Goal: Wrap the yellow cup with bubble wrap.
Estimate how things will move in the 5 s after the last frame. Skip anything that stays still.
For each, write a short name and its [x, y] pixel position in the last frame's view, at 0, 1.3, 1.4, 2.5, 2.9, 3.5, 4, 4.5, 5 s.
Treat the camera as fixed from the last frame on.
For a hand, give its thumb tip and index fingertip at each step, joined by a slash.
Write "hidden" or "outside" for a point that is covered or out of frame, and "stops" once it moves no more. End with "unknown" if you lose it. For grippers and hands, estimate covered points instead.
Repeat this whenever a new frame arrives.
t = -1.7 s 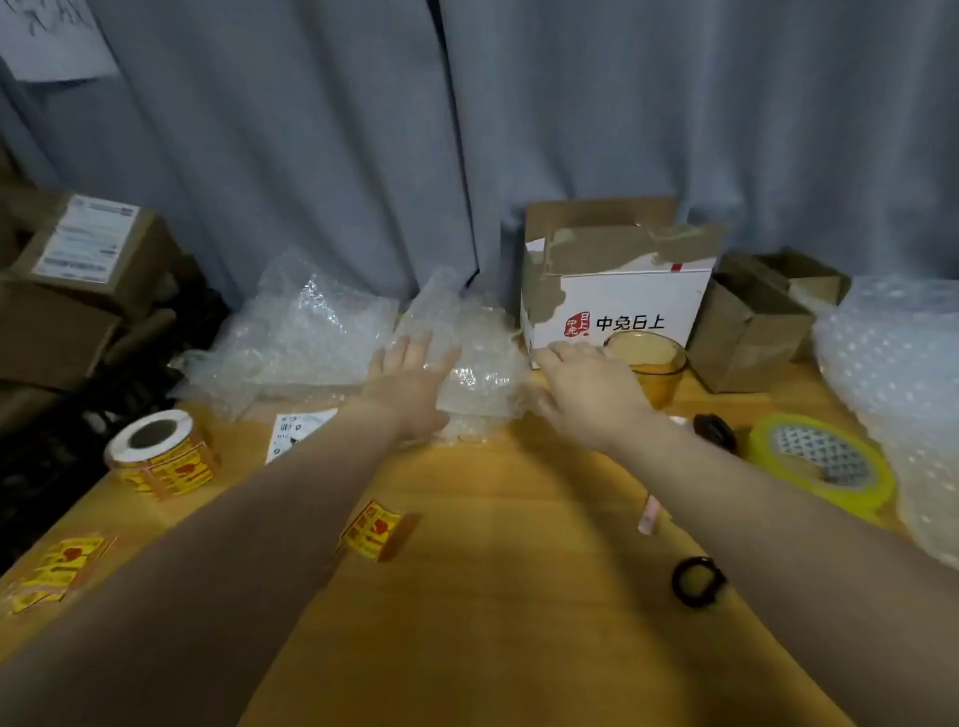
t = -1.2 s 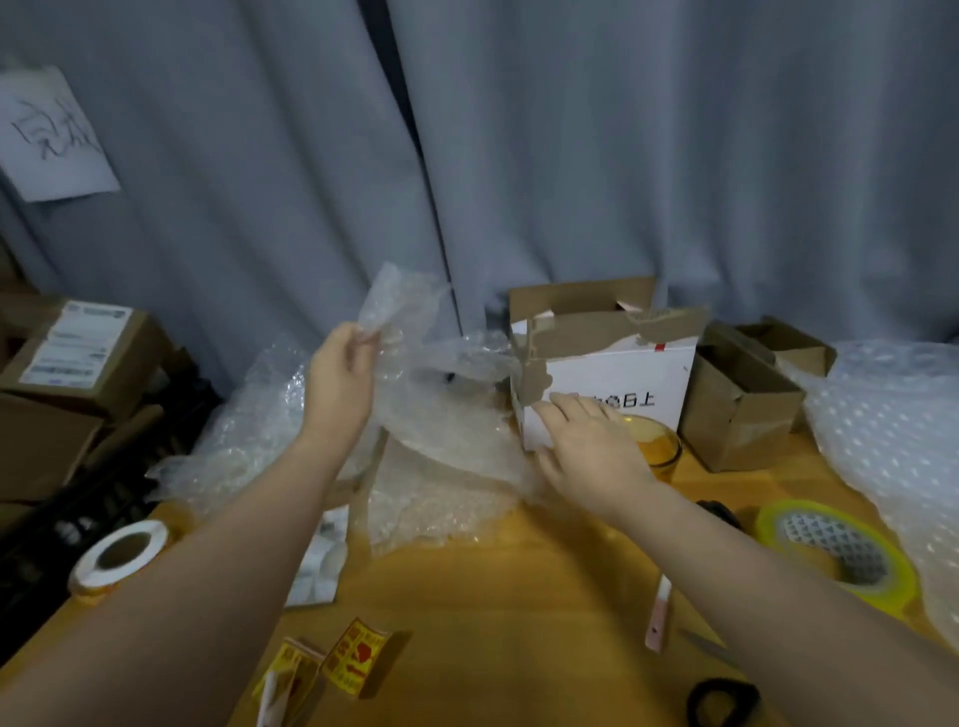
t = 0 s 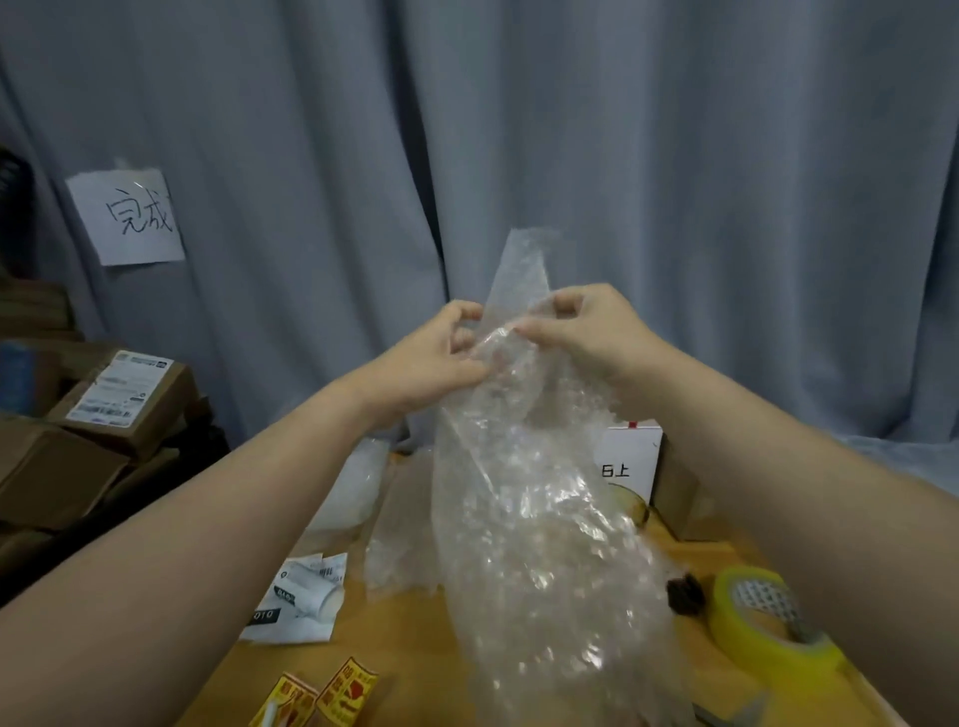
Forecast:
clear bubble wrap sheet: [539, 517] [528, 496] [520, 469] [494, 643] [507, 605] [533, 594] [489, 610] [499, 602] [516, 649]
yellow translucent cup: [622, 510] [622, 510] [622, 510] [622, 510] [620, 515] [638, 545] [560, 650] [539, 614] [525, 631]
left hand: [495, 373]/[496, 320] [491, 348]/[476, 347] [464, 332]/[462, 333] [487, 541]/[493, 502] [560, 653]/[543, 587] [553, 570]/[531, 531] [529, 641]/[502, 563] [514, 688]/[488, 582] [525, 677]/[501, 539]
right hand: [511, 327]/[518, 324] [514, 394]/[531, 288] [536, 420]/[561, 316] [579, 521]/[580, 518] [620, 502]/[632, 487] [618, 493]/[643, 490] [511, 614]/[481, 597] [545, 630]/[533, 541] [530, 646]/[526, 556]

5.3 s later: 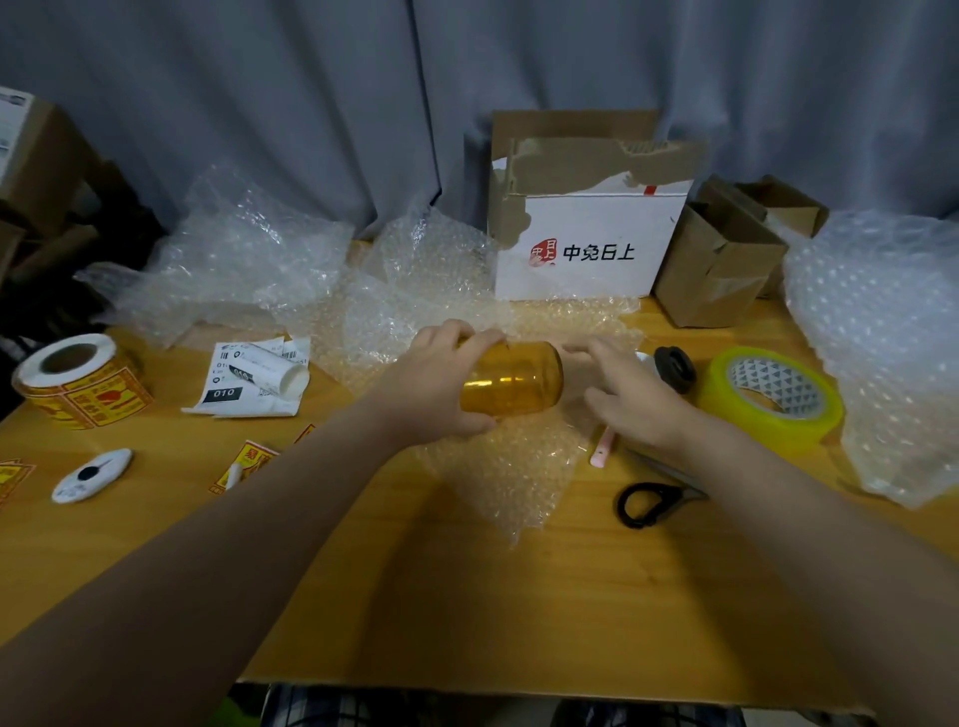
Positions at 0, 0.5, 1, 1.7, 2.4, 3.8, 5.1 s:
clear bubble wrap sheet: [487, 420] [496, 428] [476, 373] [474, 362] [475, 339] [477, 333] [497, 350]
yellow translucent cup: [506, 378] [517, 399] [507, 405] [490, 358] [469, 320] [507, 367] [518, 391]
left hand: [500, 418]/[506, 324] [502, 416]/[502, 326] [494, 416]/[496, 331] [495, 387]/[490, 326] [504, 346]/[499, 290] [527, 412]/[536, 328] [529, 411]/[531, 328]
right hand: [580, 391]/[559, 341] [558, 450]/[555, 425] [551, 424]/[564, 427] [540, 362]/[545, 354] [498, 324]/[512, 359] [567, 342]/[555, 315] [565, 365]/[607, 394]

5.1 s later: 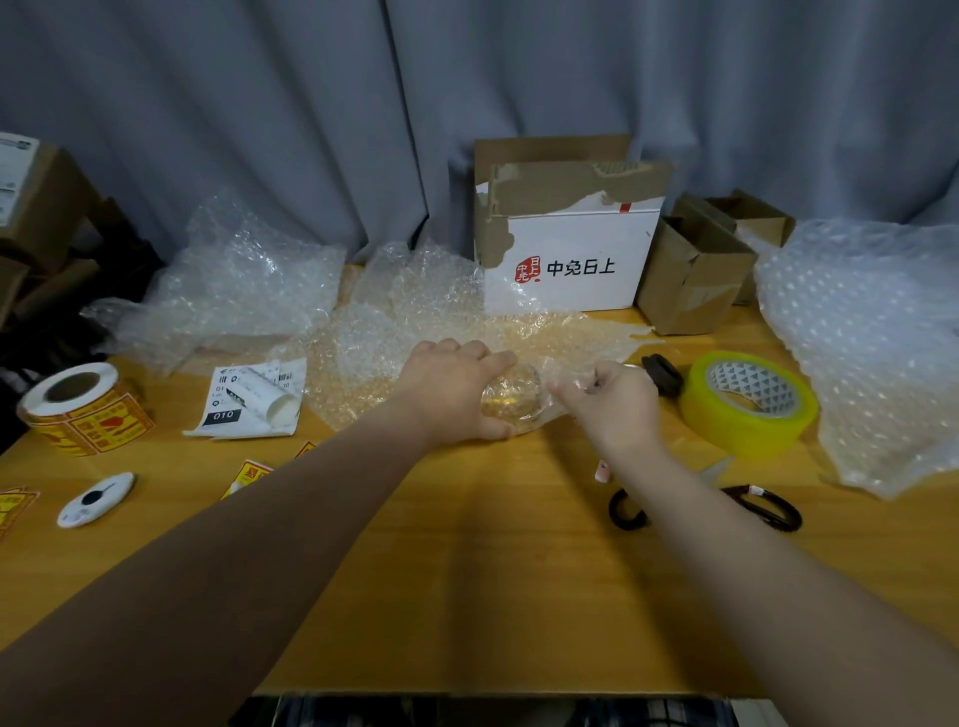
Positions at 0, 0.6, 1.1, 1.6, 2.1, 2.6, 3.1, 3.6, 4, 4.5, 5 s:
clear bubble wrap sheet: [479, 360] [481, 371] [482, 370] [494, 366] [482, 358] [453, 347] [457, 353] [456, 352] [463, 360] [469, 353] [476, 370]
yellow translucent cup: [494, 393] [493, 395] [497, 395] [501, 390] [500, 392] [484, 391] [486, 390] [494, 399] [490, 408] [491, 408] [491, 422]
left hand: [519, 420]/[517, 341] [519, 421]/[518, 339] [519, 422]/[519, 341] [524, 413]/[539, 337] [525, 414]/[539, 338] [523, 416]/[505, 304] [528, 403]/[513, 343] [515, 434]/[507, 346] [496, 450]/[495, 371] [507, 439]/[525, 355] [491, 467]/[501, 384]
right hand: [550, 375]/[592, 400] [542, 388]/[560, 393] [562, 418]/[600, 430] [563, 370]/[589, 384] [560, 368]/[570, 335] [514, 372]/[532, 332] [514, 375]/[515, 352] [513, 388]/[505, 349] [522, 336]/[527, 359] [527, 334]/[540, 354] [540, 366]/[537, 383]

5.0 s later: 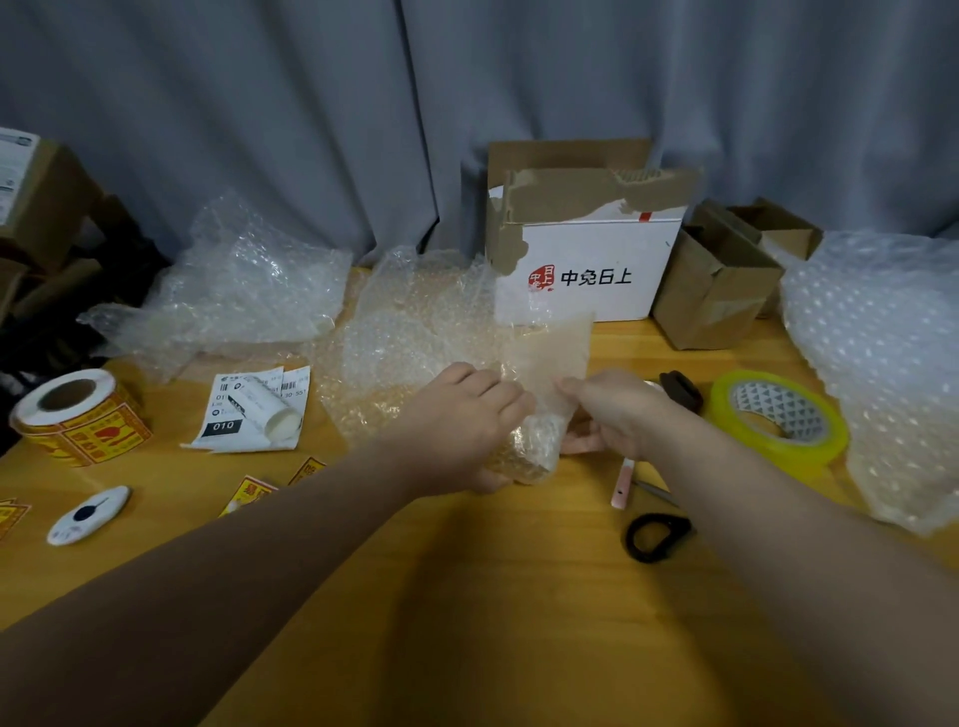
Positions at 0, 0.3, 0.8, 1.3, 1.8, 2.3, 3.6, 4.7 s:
clear bubble wrap sheet: [487, 387] [471, 379] [466, 384] [462, 370] [462, 361] [479, 386] [474, 389] [467, 371]
yellow translucent cup: [502, 442] [502, 448] [509, 459] [517, 455] [519, 454] [521, 450] [523, 461] [526, 422]
left hand: [500, 490]/[513, 402] [494, 495]/[515, 401] [502, 502]/[521, 410] [494, 501]/[523, 414] [512, 498]/[534, 402] [533, 485]/[548, 402] [534, 497]/[570, 409] [547, 448]/[562, 383]
right hand: [554, 383]/[550, 401] [542, 380]/[528, 388] [488, 385]/[513, 385] [502, 349]/[519, 344] [497, 342]/[511, 337] [548, 401]/[555, 401] [518, 354]/[552, 364] [554, 346]/[542, 358]

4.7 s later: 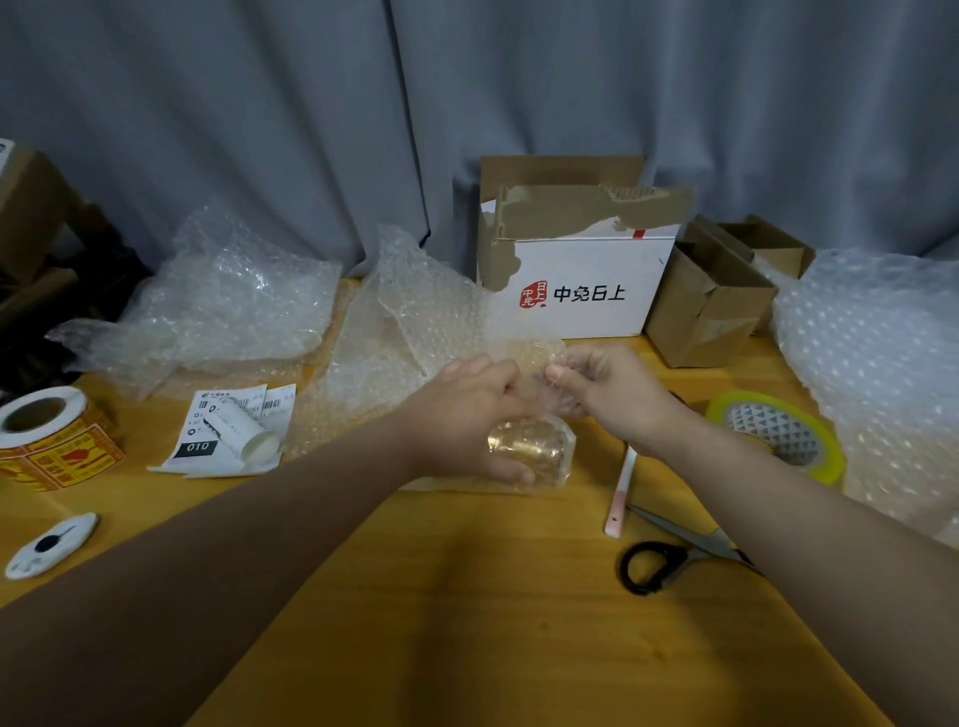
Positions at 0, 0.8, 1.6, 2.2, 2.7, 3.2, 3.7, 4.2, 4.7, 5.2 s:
clear bubble wrap sheet: [457, 393] [455, 397] [459, 394] [465, 397] [470, 402] [464, 404] [463, 412] [458, 412] [449, 422] [444, 437]
yellow translucent cup: [517, 447] [507, 431] [499, 416] [503, 401] [522, 405] [521, 405] [516, 409] [512, 409] [497, 416] [491, 425]
yellow packing tape roll: [775, 439] [775, 439] [775, 439] [775, 439] [780, 448] [647, 418] [615, 423] [590, 464] [551, 483] [583, 466]
left hand: [539, 474]/[555, 405] [516, 467]/[508, 387] [515, 454]/[535, 347] [528, 422]/[532, 360] [529, 429]/[532, 364] [534, 425]/[537, 360] [524, 396]/[533, 367] [525, 391]/[534, 367] [520, 389]/[533, 373] [545, 331]/[530, 399]
right hand: [547, 368]/[534, 379] [540, 388]/[526, 391] [515, 437]/[524, 367] [536, 409]/[542, 359] [717, 453]/[719, 410] [635, 361]/[624, 333] [594, 398]/[601, 402] [596, 352]/[598, 355] [572, 383]/[570, 386] [551, 364]/[553, 371]

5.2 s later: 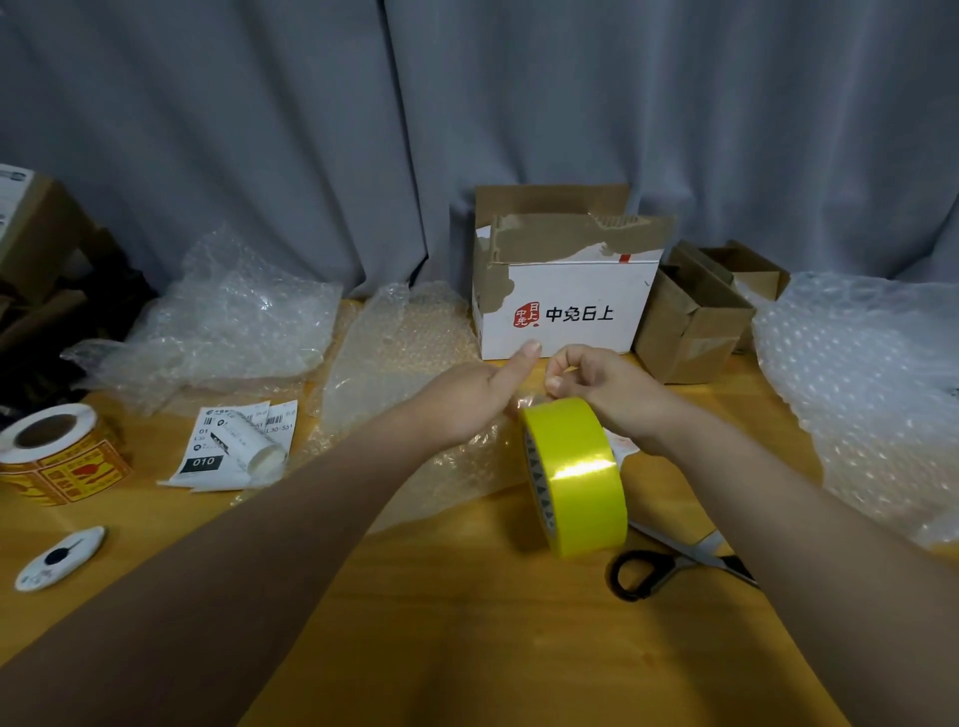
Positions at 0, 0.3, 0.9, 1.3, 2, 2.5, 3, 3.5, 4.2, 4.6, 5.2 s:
clear bubble wrap sheet: [442, 450] [444, 449] [465, 442] [460, 444] [478, 450] [468, 441] [443, 446] [473, 374] [530, 386] [529, 381] [544, 380]
yellow translucent cup: [487, 438] [489, 441] [503, 439] [499, 442] [498, 440] [513, 430] [491, 438] [534, 411] [561, 419] [559, 415] [571, 408]
yellow packing tape roll: [574, 475] [579, 480] [589, 498] [578, 498] [579, 499] [570, 511] [570, 511] [511, 501] [424, 464] [437, 457] [473, 459]
left hand: [537, 349]/[524, 413] [533, 396]/[520, 405] [531, 381]/[520, 392] [522, 379]/[516, 390] [491, 362]/[509, 349] [536, 431]/[538, 401] [483, 420]/[458, 432] [520, 400]/[493, 454] [492, 404]/[446, 409] [498, 392]/[478, 401] [525, 392]/[510, 411]
right hand: [543, 380]/[544, 387] [541, 386]/[548, 386] [564, 404]/[562, 387] [567, 400]/[540, 395] [545, 403]/[546, 414] [555, 355]/[548, 366] [489, 440]/[486, 404] [505, 414]/[521, 405] [537, 373]/[577, 405] [524, 375]/[580, 355] [552, 364]/[592, 359]

